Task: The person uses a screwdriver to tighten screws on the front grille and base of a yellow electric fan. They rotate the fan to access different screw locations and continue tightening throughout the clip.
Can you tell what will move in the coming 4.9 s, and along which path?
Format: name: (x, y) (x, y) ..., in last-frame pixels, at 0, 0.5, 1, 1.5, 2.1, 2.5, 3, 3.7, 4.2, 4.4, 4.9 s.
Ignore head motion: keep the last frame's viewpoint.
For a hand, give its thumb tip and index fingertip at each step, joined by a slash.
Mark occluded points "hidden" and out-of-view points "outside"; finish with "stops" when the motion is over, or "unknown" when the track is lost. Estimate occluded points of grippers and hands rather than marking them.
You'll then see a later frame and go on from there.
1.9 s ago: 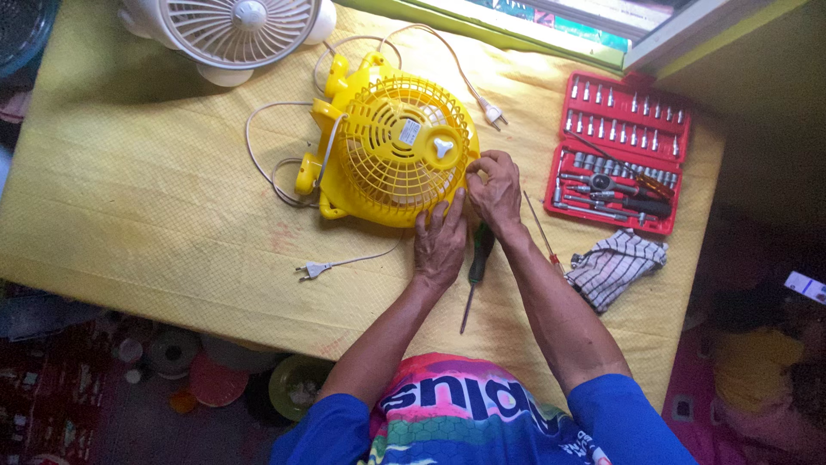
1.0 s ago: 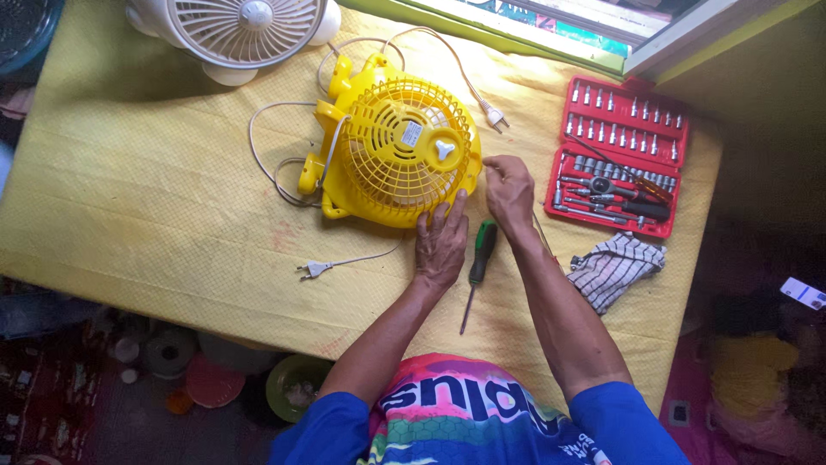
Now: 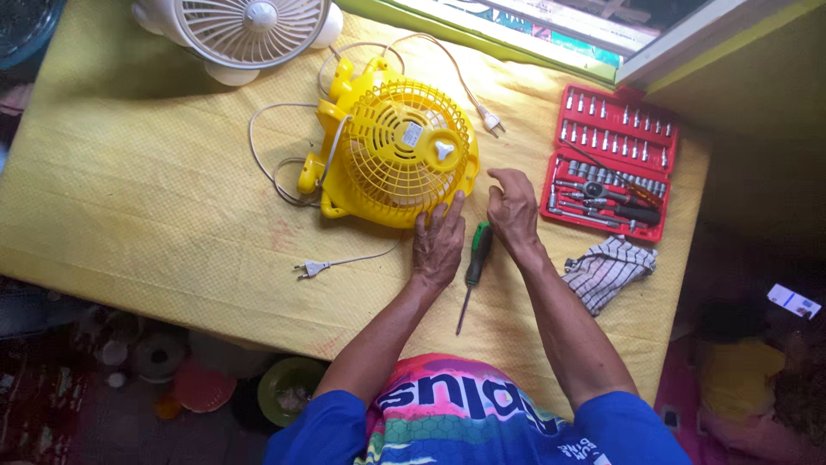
green and black screwdriver: (474, 275) (480, 276) (552, 197) (548, 187) (542, 187) (534, 190) (530, 188) (517, 190) (498, 191) (498, 185) (509, 175)
left hand: (457, 231)/(457, 223) (456, 234)/(461, 219) (462, 224)/(471, 190) (466, 221)/(472, 188) (468, 219)/(474, 187) (467, 218)/(473, 187) (467, 217)/(473, 185) (466, 216)/(473, 186) (463, 220)/(471, 188) (459, 223)/(472, 190) (458, 229)/(470, 202)
right hand: (494, 186)/(492, 169) (472, 231)/(489, 212) (562, 159)/(592, 137) (542, 155)/(571, 131) (528, 161)/(556, 137) (524, 164)/(550, 140) (522, 164)/(549, 141) (502, 161)/(518, 120) (497, 162)/(527, 114) (496, 153)/(515, 110) (521, 140)/(540, 107)

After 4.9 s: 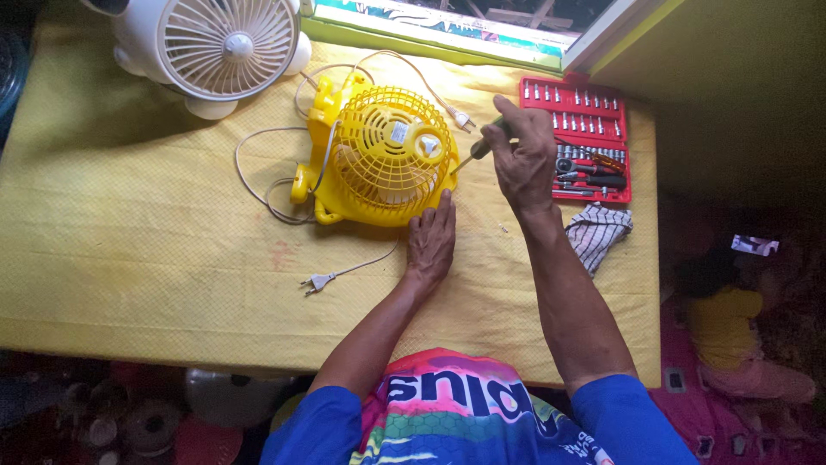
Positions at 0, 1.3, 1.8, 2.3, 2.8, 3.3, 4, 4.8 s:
right hand: (486, 128)/(497, 96) (480, 129)/(489, 92) (482, 130)/(488, 99) (480, 134)/(492, 98) (475, 129)/(488, 96) (476, 121)/(476, 95) (483, 131)/(502, 99) (490, 126)/(500, 94)

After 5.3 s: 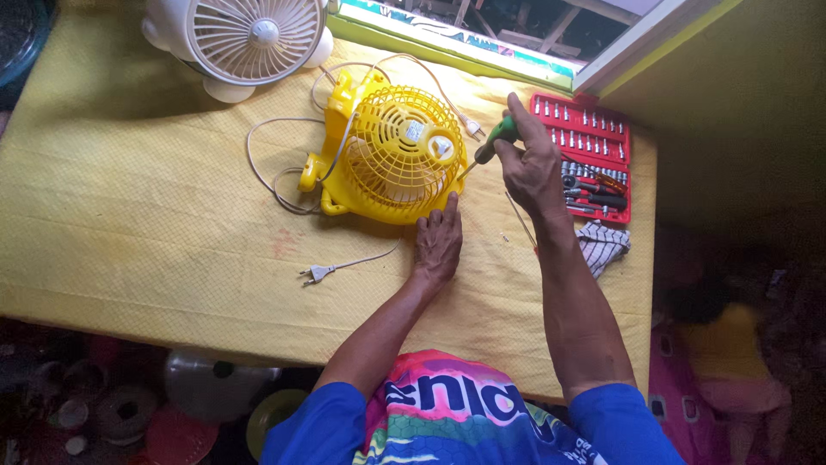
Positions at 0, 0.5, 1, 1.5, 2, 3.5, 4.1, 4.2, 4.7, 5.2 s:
green and black screwdriver: (488, 150) (484, 151) (487, 150) (486, 150) (486, 151) (482, 154) (479, 151) (478, 150) (478, 152) (503, 187)
left hand: (445, 234)/(452, 206) (444, 236)/(451, 209) (444, 233)/(450, 210) (443, 236)/(450, 211) (444, 234)/(450, 210) (438, 202)/(427, 141) (436, 200)/(425, 140) (436, 200)/(425, 140) (435, 201)/(424, 140) (435, 185)/(414, 136)
right hand: (498, 137)/(510, 94) (498, 140)/(518, 102) (488, 139)/(510, 104) (484, 133)/(513, 110) (490, 146)/(508, 100) (490, 148)/(500, 114) (488, 146)/(500, 96) (483, 146)/(497, 103) (464, 140)/(503, 114) (516, 157)/(535, 127)

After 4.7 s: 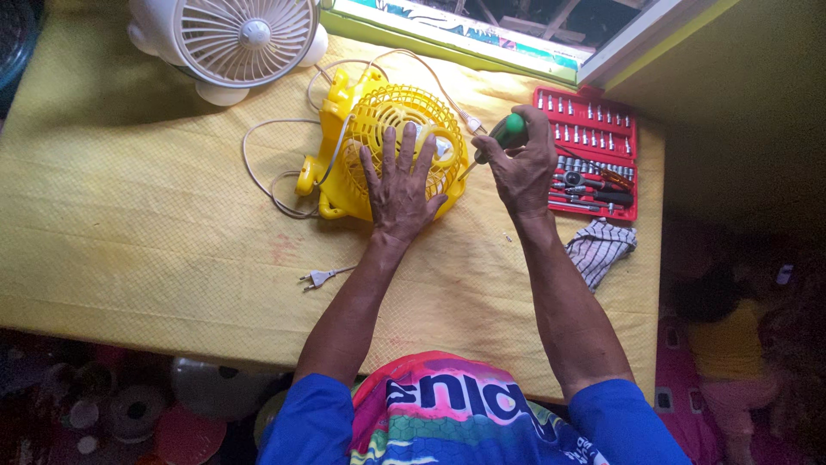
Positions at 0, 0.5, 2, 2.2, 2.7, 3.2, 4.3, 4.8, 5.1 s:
green and black screwdriver: (488, 150) (515, 187) (465, 250) stops
left hand: (444, 199)/(432, 137) (444, 183)/(422, 134) (338, 113)/(334, 104) (337, 109)/(333, 101) (337, 115)/(336, 110) (344, 143)/(343, 138) (343, 143)/(339, 136) (360, 160)/(344, 135) (406, 198)/(404, 182)
right hand: (474, 138)/(514, 110) (528, 154)/(548, 122) (461, 191)/(457, 194) (461, 191)/(457, 193) (462, 186)/(455, 180) (468, 176)/(466, 163) (463, 178)/(467, 155) (469, 181)/(474, 165) (478, 191)/(482, 176)

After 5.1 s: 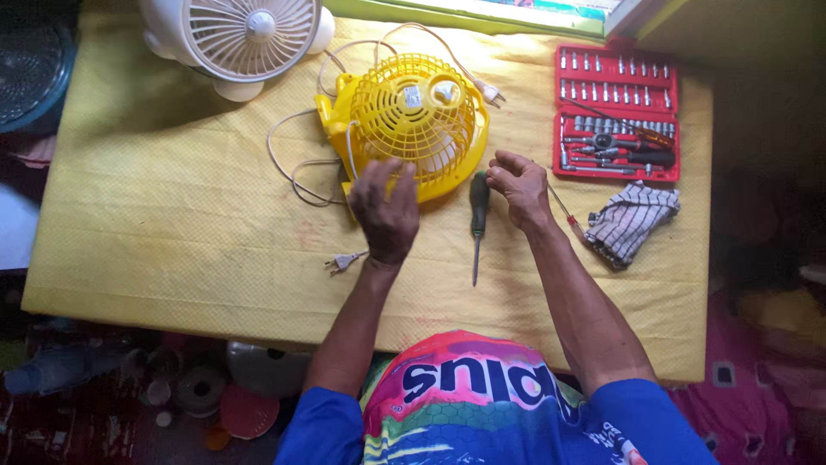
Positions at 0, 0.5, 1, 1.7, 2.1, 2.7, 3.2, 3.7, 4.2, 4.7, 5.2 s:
yellow electric fan: (407, 129) (407, 129) (407, 129) (407, 129) (407, 129) (407, 129) (423, 143) (412, 157) (414, 151) stops
left hand: (414, 181)/(410, 165) (478, 230)/(478, 219) (512, 250)/(517, 236) (513, 256)/(515, 240) (511, 264)/(508, 246) (496, 238)/(489, 220) (445, 201)/(452, 204) (453, 205)/(466, 205) (452, 213)/(443, 183) (447, 201)/(456, 173) (453, 197)/(463, 172)
right hand: (493, 169)/(498, 152) (545, 198)/(544, 189) (553, 217)/(554, 208) (534, 228)/(535, 227) (536, 235)/(536, 234) (526, 224)/(520, 217) (503, 204)/(507, 193) (495, 196)/(501, 183) (490, 196)/(496, 183) (489, 187)/(496, 175) (485, 182)/(491, 162)

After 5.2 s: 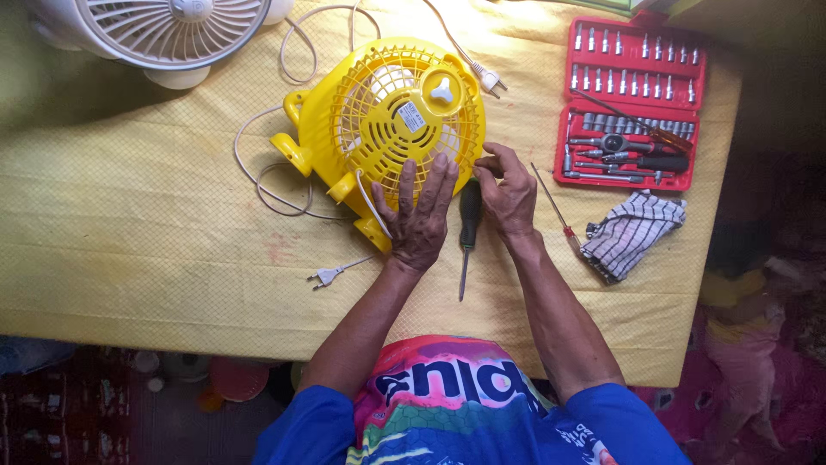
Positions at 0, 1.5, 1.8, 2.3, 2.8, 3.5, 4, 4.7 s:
yellow electric fan: (390, 132) (389, 136) (389, 135) (389, 136) (392, 139) (405, 148) (398, 142) (401, 131)
green and black screwdriver: (467, 238) (467, 238) (467, 238) (467, 238) (467, 238) (482, 237) (561, 200) (559, 195)
left hand: (440, 191)/(452, 164) (439, 193)/(450, 165) (440, 193)/(450, 164) (439, 192)/(450, 164) (440, 190)/(451, 160) (451, 190)/(459, 154) (470, 202)/(468, 165) (450, 175)/(455, 175)
right hand: (478, 169)/(488, 145) (480, 168)/(489, 131) (475, 169)/(484, 133) (487, 166)/(498, 135) (484, 171)/(478, 163) (475, 193)/(495, 163) (565, 152)/(611, 117) (547, 147)/(606, 114)

